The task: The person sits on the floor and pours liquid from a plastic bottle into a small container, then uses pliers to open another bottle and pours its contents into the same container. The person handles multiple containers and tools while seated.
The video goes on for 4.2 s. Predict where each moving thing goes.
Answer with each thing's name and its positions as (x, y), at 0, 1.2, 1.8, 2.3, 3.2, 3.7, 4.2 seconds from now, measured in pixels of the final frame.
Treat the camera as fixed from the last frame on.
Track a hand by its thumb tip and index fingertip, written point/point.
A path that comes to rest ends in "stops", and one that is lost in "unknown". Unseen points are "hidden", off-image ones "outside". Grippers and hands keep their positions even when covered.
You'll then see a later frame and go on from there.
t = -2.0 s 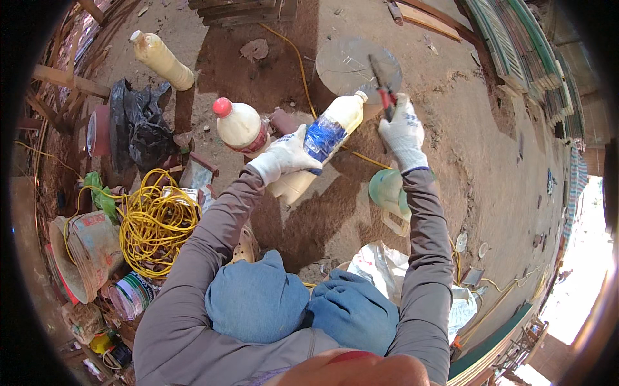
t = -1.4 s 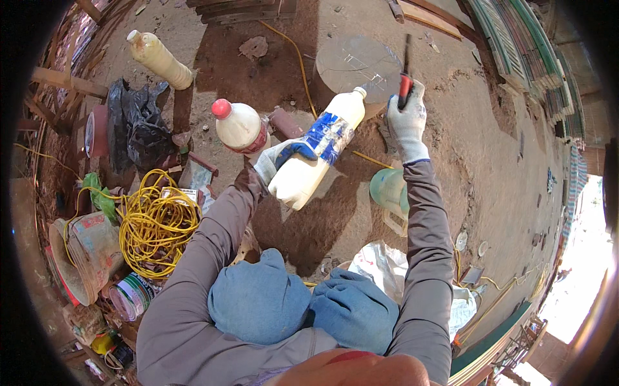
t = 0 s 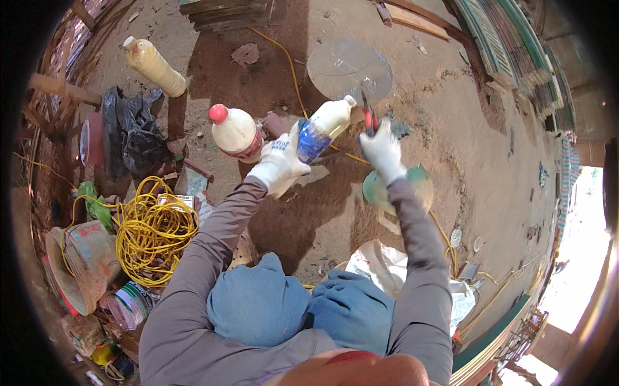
plastic bottle with blue label: (311, 142) (299, 188) (308, 191) (306, 210) (298, 212) (293, 204) (291, 208)
red and black pliers: (368, 115) hidden hidden (333, 188) stops
white bottle cap: (350, 100) hidden hidden hidden (317, 210) hidden hidden
left hand: (306, 169)/(298, 122) (314, 208)/(314, 167) (319, 219)/(326, 176) (315, 228)/(323, 190) (306, 231)/(310, 190) (306, 226)/(307, 179) (297, 225)/(300, 188)
right hand: (362, 134)/(378, 128) (301, 182)/(320, 179) (322, 203)/(329, 185) (335, 224)/(324, 216) (330, 232)/(319, 213) (317, 223)/(305, 202) (342, 245)/(343, 231)

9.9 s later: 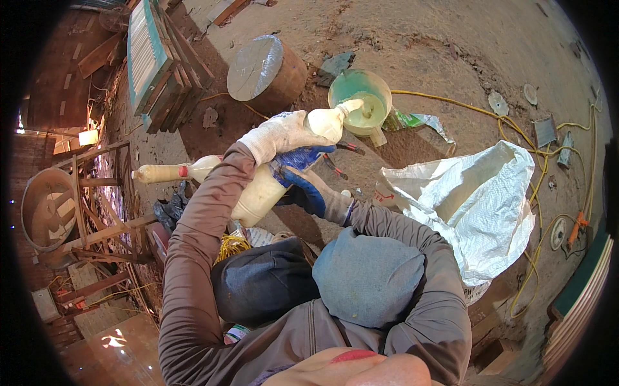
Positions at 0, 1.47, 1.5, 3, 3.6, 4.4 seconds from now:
plastic bottle with blue label: (294, 161) (294, 165) (294, 164) (291, 159) (278, 148) (259, 75)
left hand: (328, 148)/(302, 124) (329, 152)/(301, 126) (329, 152)/(300, 126) (329, 150)/(300, 121) (325, 139)/(303, 106) (334, 100)/(315, 74)

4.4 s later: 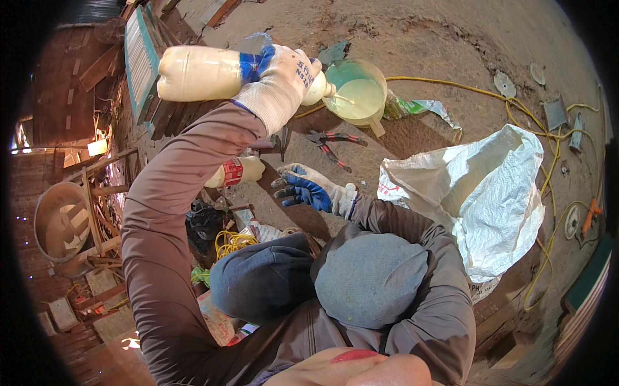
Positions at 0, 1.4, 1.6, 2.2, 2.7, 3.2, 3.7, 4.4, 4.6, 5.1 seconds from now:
plastic bottle with blue label: (248, 75) (265, 86) (291, 96) (289, 98) (286, 96) (273, 94) (266, 181) (288, 207) (288, 215) (286, 213)
white bottle cap: (350, 187) (350, 187) (350, 187) (350, 187) (350, 187) (350, 187) (331, 183) (299, 176) (293, 184) (290, 184)
left hand: (326, 93)/(305, 68) (294, 100)/(304, 58) (304, 108)/(297, 70) (300, 111)/(282, 77) (298, 109)/(278, 75) (290, 104)/(260, 74) (275, 177)/(254, 154) (299, 209)/(291, 183) (299, 215)/(294, 189) (297, 211)/(290, 184)
right hand: (285, 173)/(281, 172) (292, 173)/(283, 172) (295, 173)/(287, 172) (297, 177)/(290, 178) (300, 179)/(292, 180) (302, 188)/(300, 189) (349, 194)/(347, 183) (313, 181)/(307, 168) (313, 188)/(298, 177) (308, 185)/(294, 177)

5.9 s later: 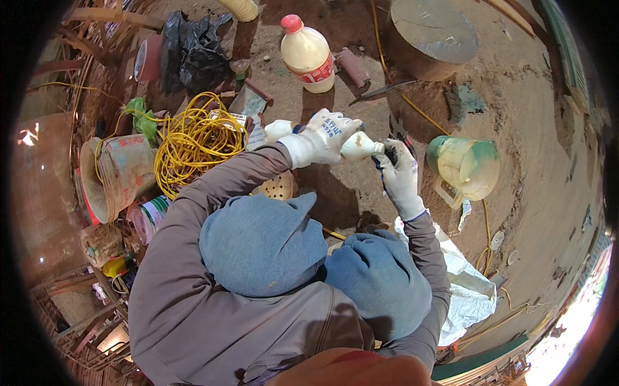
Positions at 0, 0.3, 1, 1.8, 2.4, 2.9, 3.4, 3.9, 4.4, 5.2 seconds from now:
plastic bottle with blue label: (324, 140) (315, 147) (316, 142) (325, 119) stops
white bottle cap: (380, 149) (362, 157) (369, 148) (376, 102) stops
plastic bottle with red label: (308, 57) (308, 57) (308, 57) (308, 57) (325, 43) (313, 54) (306, 55) (346, 50) (343, 56) (352, 55)
left hand: (346, 155)/(357, 132) (334, 167)/(352, 147) (342, 157)/(352, 135) (321, 109)/(272, 77) (356, 61)/(316, 29) (337, 77)/(336, 41) (321, 80)/(341, 48) (373, 74)/(352, 32) (359, 69)/(357, 33) (367, 65)/(363, 41)
right hand: (375, 156)/(382, 144) (365, 170)/(365, 154) (366, 151)/(370, 138) (325, 47)/(333, 18) (314, 11)/(345, 20) (315, 32)/(337, 37) (313, 44)/(322, 31) (350, 24)/(373, 33) (351, 43)/(364, 30) (360, 42)/(356, 25)

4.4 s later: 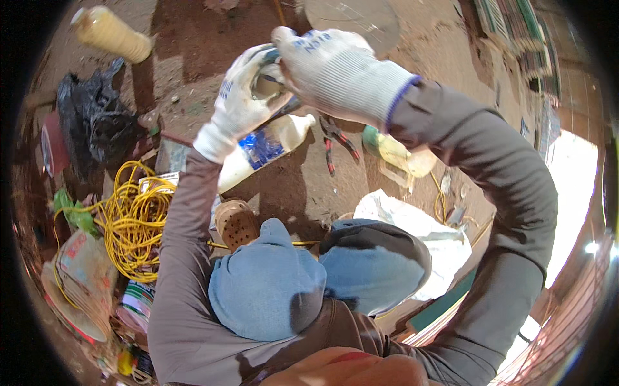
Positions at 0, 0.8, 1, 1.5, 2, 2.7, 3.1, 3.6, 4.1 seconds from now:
plastic bottle with red label: (272, 87) (278, 79) (282, 80) (277, 93) (329, 136) (359, 164) (360, 170) hidden hidden
red bottle cap: hidden hidden hidden (378, 83) hidden hidden (403, 192) (389, 176) (395, 180)
left hand: (290, 93)/(281, 53) (295, 84)/(287, 59) (304, 83)/(291, 57) (296, 92)/(294, 73) (358, 137)/(367, 118) (386, 168)/(389, 151) (364, 185)/(382, 168) (364, 183)/(379, 164) (363, 184)/(378, 164)
right hand: (283, 73)/(293, 52) (291, 68)/(282, 47) (294, 63)/(292, 43) (371, 90)/(362, 68) (349, 150)/(339, 148) (347, 154)/(336, 148) (387, 194)/(403, 181) (386, 183)/(394, 173) (388, 184)/(398, 174)

